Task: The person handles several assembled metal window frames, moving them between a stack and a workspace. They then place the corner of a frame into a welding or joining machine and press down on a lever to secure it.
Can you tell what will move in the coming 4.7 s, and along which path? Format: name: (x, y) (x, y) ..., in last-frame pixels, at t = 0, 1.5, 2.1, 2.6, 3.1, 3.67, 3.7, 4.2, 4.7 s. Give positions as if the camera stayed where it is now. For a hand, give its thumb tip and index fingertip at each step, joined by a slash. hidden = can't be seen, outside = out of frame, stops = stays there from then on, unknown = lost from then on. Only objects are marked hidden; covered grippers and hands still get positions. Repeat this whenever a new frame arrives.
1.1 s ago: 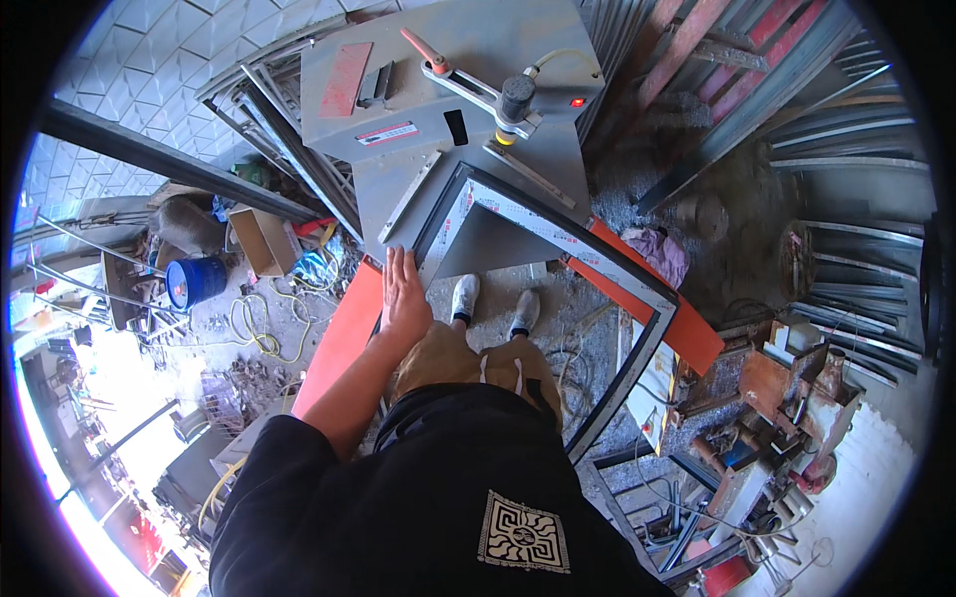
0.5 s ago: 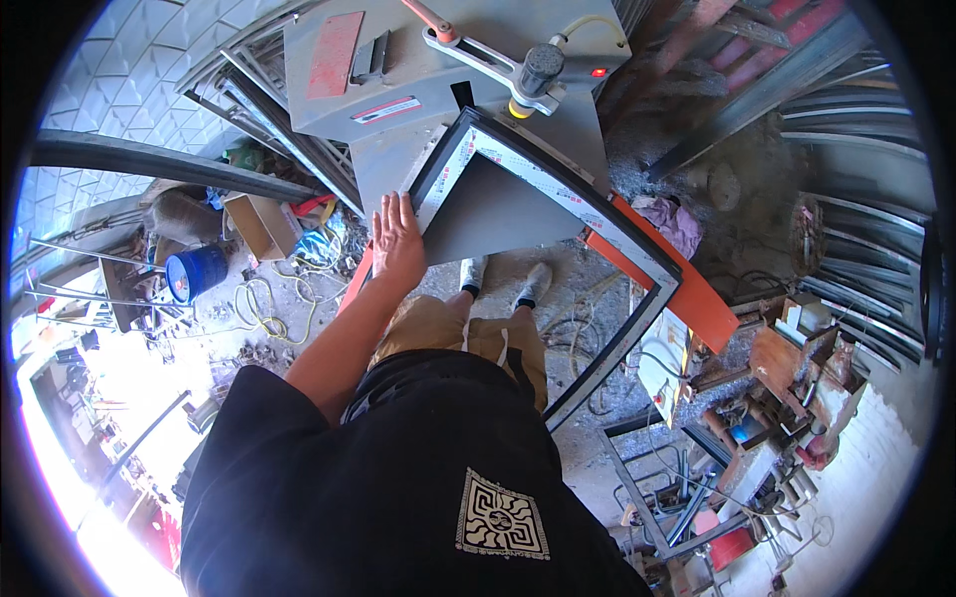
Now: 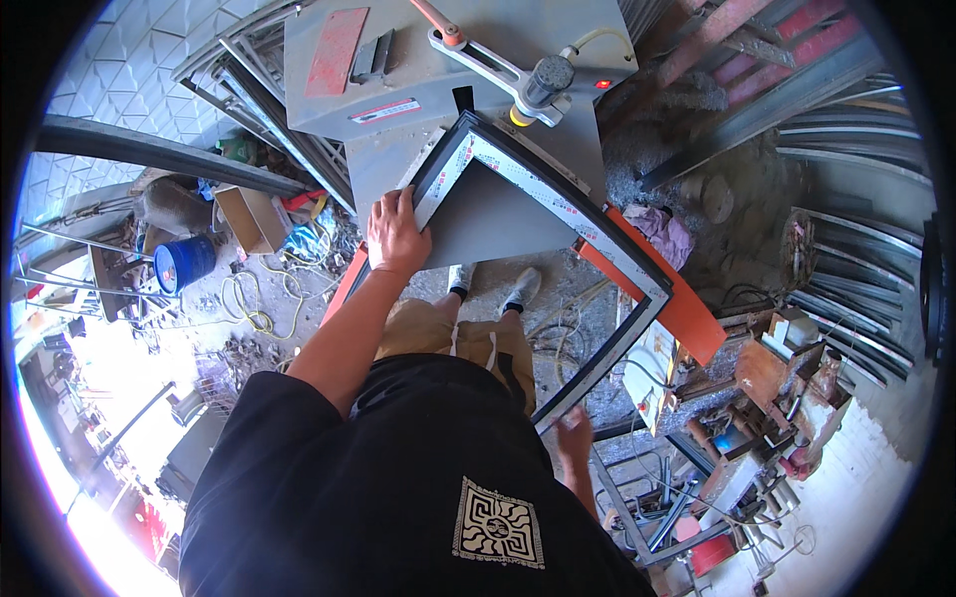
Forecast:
left hand: (422, 224)/(410, 184) (428, 216)/(414, 189) (429, 216)/(414, 186) (429, 217)/(415, 187) (429, 218)/(414, 187) (431, 221)/(416, 189) (431, 220)/(417, 189) (428, 220)/(413, 188) (441, 206)/(418, 177)
right hand: (554, 418)/(566, 402) (554, 209)/(564, 170) stops

